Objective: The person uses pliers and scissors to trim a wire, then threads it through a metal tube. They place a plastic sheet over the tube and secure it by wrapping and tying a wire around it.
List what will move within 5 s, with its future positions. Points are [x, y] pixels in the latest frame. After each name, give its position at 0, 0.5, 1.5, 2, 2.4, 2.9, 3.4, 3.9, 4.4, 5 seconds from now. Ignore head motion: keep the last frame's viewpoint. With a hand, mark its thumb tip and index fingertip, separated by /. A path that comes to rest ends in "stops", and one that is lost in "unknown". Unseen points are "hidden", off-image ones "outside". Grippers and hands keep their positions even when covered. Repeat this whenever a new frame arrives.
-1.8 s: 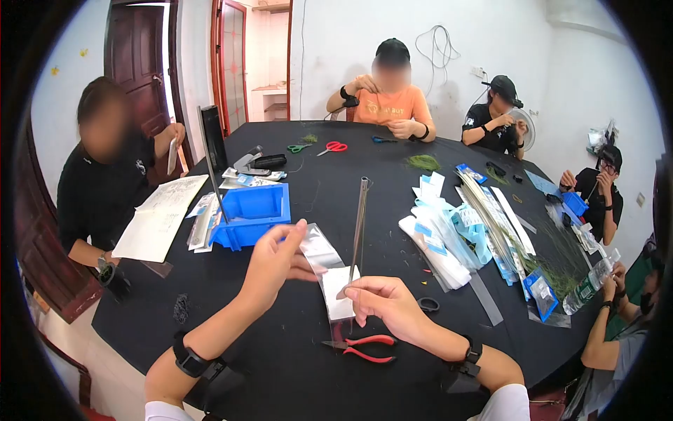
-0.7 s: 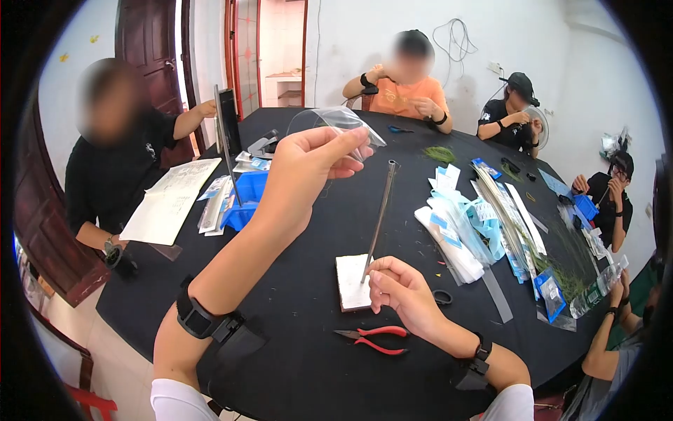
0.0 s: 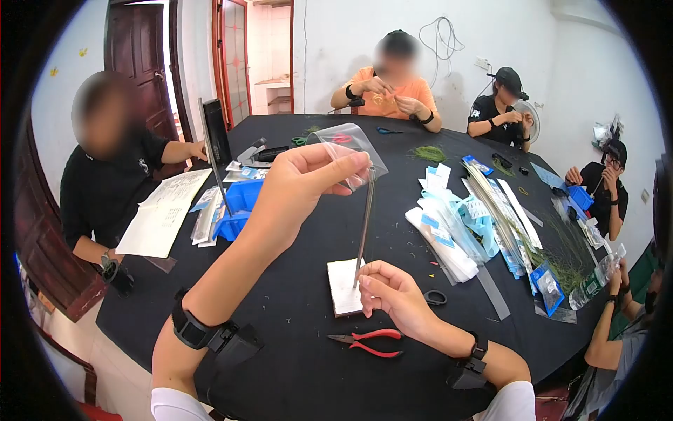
clear plastic sheet: [347, 142] [351, 138] [358, 155] [372, 168] [376, 169] [373, 173] [373, 181] [374, 192] [373, 206] [373, 208]
left hand: [359, 155]/[364, 165] [373, 172]/[377, 171] [376, 217]/[376, 212] [383, 239]/[380, 233] [379, 247]/[377, 245] [377, 250]/[375, 247] [376, 252]/[375, 253] [375, 263]/[375, 261] [374, 267]/[373, 265] [373, 269]/[373, 267]
right hand: [365, 277]/[358, 280] [373, 275]/[367, 280] [391, 265]/[385, 267] [389, 264]/[384, 262] [388, 264]/[382, 263] [387, 264]/[380, 261] [395, 263]/[383, 254] [375, 226]/[373, 199] [381, 170]/[380, 150] [379, 175]/[383, 166]

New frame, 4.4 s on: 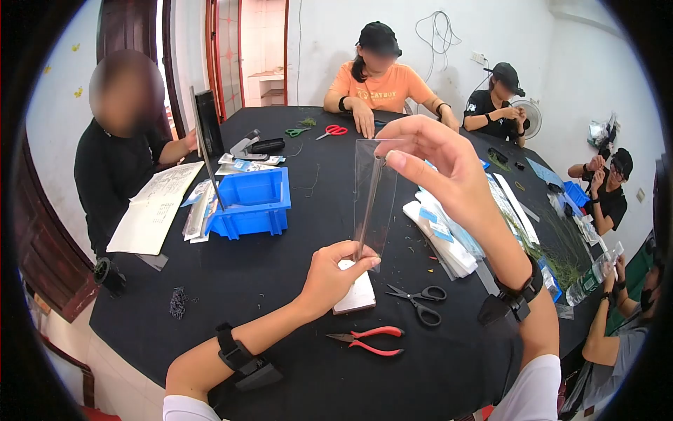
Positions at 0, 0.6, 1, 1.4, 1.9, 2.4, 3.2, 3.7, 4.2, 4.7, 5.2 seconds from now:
clear plastic sheet: [375, 200] [375, 202] [376, 204] [378, 206] [377, 208] [379, 210] [391, 131] [494, 119] [471, 236] hidden hidden
left hand: [374, 263]/[373, 261] [373, 265]/[373, 263] [375, 265]/[372, 264] [375, 267]/[373, 265] [375, 268]/[371, 267] [374, 276]/[370, 261] [366, 280]/[364, 270] [367, 278]/[364, 268] [367, 276]/[363, 262] [285, 214]/[282, 201] [291, 217]/[293, 192]
right hand: [387, 161]/[385, 140] [385, 167]/[388, 158] [388, 167]/[390, 163] [391, 169]/[395, 166] [391, 169]/[395, 165] [395, 166]/[400, 162] [458, 0]/[457, 11] [519, 115]/[516, 110] [474, 250]/[472, 243] [461, 254]/[458, 246] [405, 370]/[413, 363]

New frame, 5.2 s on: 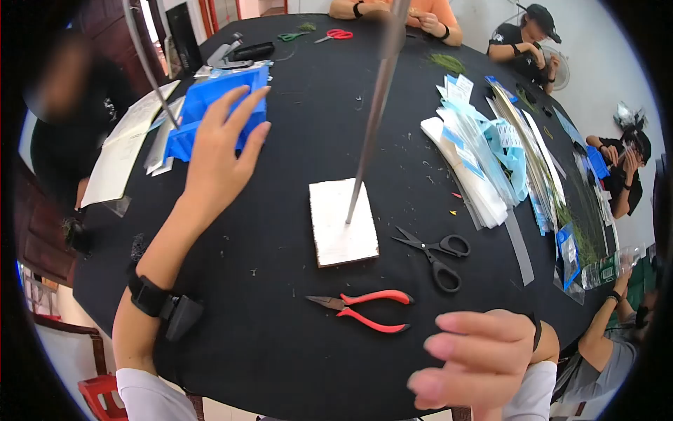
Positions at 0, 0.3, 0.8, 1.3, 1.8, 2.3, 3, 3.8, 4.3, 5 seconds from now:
thin green wire: hidden hidden [363, 85] [357, 97] [353, 108] [368, 163] [344, 309] [332, 307] [326, 317] [327, 317]
left hand: [260, 127]/[262, 90] [269, 138]/[279, 112] [287, 168]/[295, 152] [281, 187]/[295, 179] [293, 192]/[302, 183] [308, 204]/[321, 203] [336, 287]/[345, 289] [326, 280]/[333, 288] [325, 284]/[345, 304] [326, 294]/[331, 303]
right hand: [412, 395]/outside [412, 374]/outside [415, 162]/[410, 142] [372, 103]/[357, 91] [368, 108]/[367, 109] [399, 147]/[395, 155] [375, 273]/[366, 269] [358, 300]/[352, 295] [358, 299]/[344, 289] [351, 306]/[344, 297]

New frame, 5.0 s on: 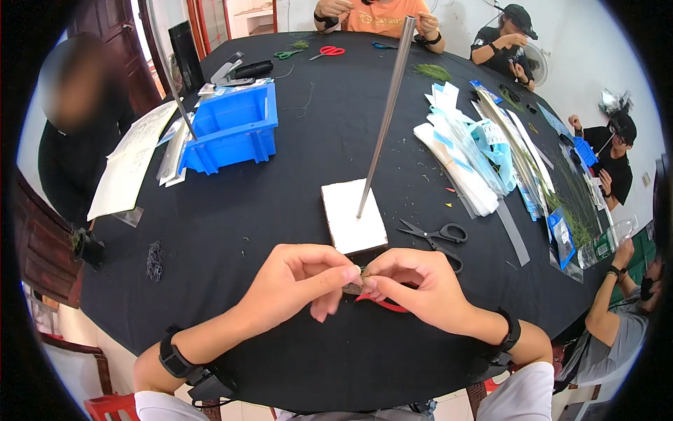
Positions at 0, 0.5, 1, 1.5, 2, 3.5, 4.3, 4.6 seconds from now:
red-handled pliers: [372, 298] [372, 298] [372, 298] [372, 298] [372, 298] [410, 267] [394, 266] [393, 268]
thin green wire: [362, 274] [342, 272] [355, 266] [359, 282] [349, 262] [302, 207] [345, 255] [345, 255]
left hand: [350, 270]/[354, 281] [337, 279]/[339, 251] [333, 243]/[349, 252] [349, 284]/[353, 284] [340, 264]/[345, 267] [293, 221]/[301, 218] [335, 262]/[342, 255] [335, 262]/[341, 258]
right hand: [371, 282]/[364, 276] [367, 281]/[365, 275] [370, 283]/[372, 277] [369, 289]/[374, 280] [385, 311]/[391, 283] [415, 282]/[414, 269] [390, 289]/[393, 270] [388, 292]/[401, 273]

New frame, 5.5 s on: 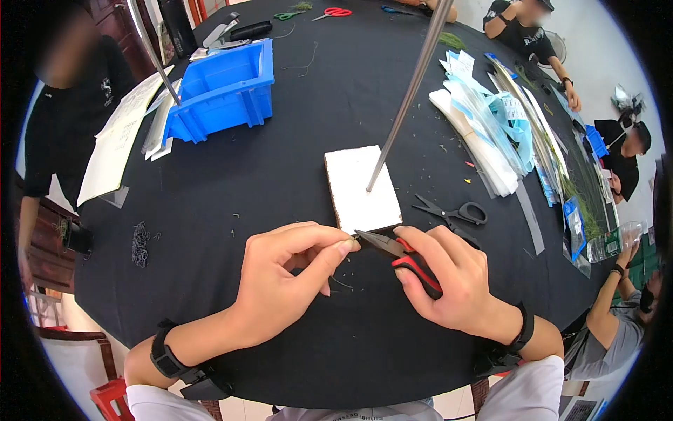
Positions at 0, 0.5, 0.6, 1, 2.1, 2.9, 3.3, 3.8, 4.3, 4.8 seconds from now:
red-handled pliers: [405, 257] [403, 255] [399, 256] [396, 254] [426, 232] [399, 250] [393, 256] [398, 263] stops
left hand: [343, 247]/[352, 244] [343, 241]/[351, 240] [343, 242]/[351, 240] [340, 244]/[350, 239] [337, 236]/[347, 234] [332, 238]/[342, 240] [336, 241]/[345, 242] [341, 246]/[348, 245] [340, 245]/[346, 248] [342, 240]/[352, 246]
right hand: [397, 272]/[406, 232] [401, 275]/[412, 253] [399, 276]/[409, 255] [397, 278]/[404, 250] [417, 250]/[419, 234] [394, 276]/[398, 255] [390, 281]/[399, 260] [390, 286]/[405, 268] stops

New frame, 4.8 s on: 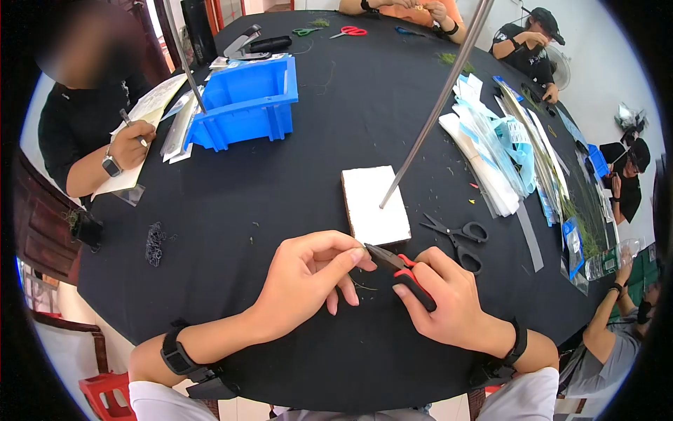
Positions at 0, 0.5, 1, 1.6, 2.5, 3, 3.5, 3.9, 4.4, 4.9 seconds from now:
red-handled pliers: [405, 270] [403, 272] [402, 272] [402, 272] [420, 254] [409, 270] [411, 271] [411, 267] [406, 273] [410, 269]
left hand: [360, 249]/[367, 256] [357, 252]/[363, 258] [357, 255]/[362, 258] [356, 260]/[360, 260] [348, 256]/[354, 257] [356, 260]/[363, 264] stops
right hand: [398, 290]/[411, 279] [397, 292]/[409, 279] [394, 294]/[406, 281] [394, 294]/[409, 281] [412, 281]/[421, 262] [403, 294]/[408, 273] stops

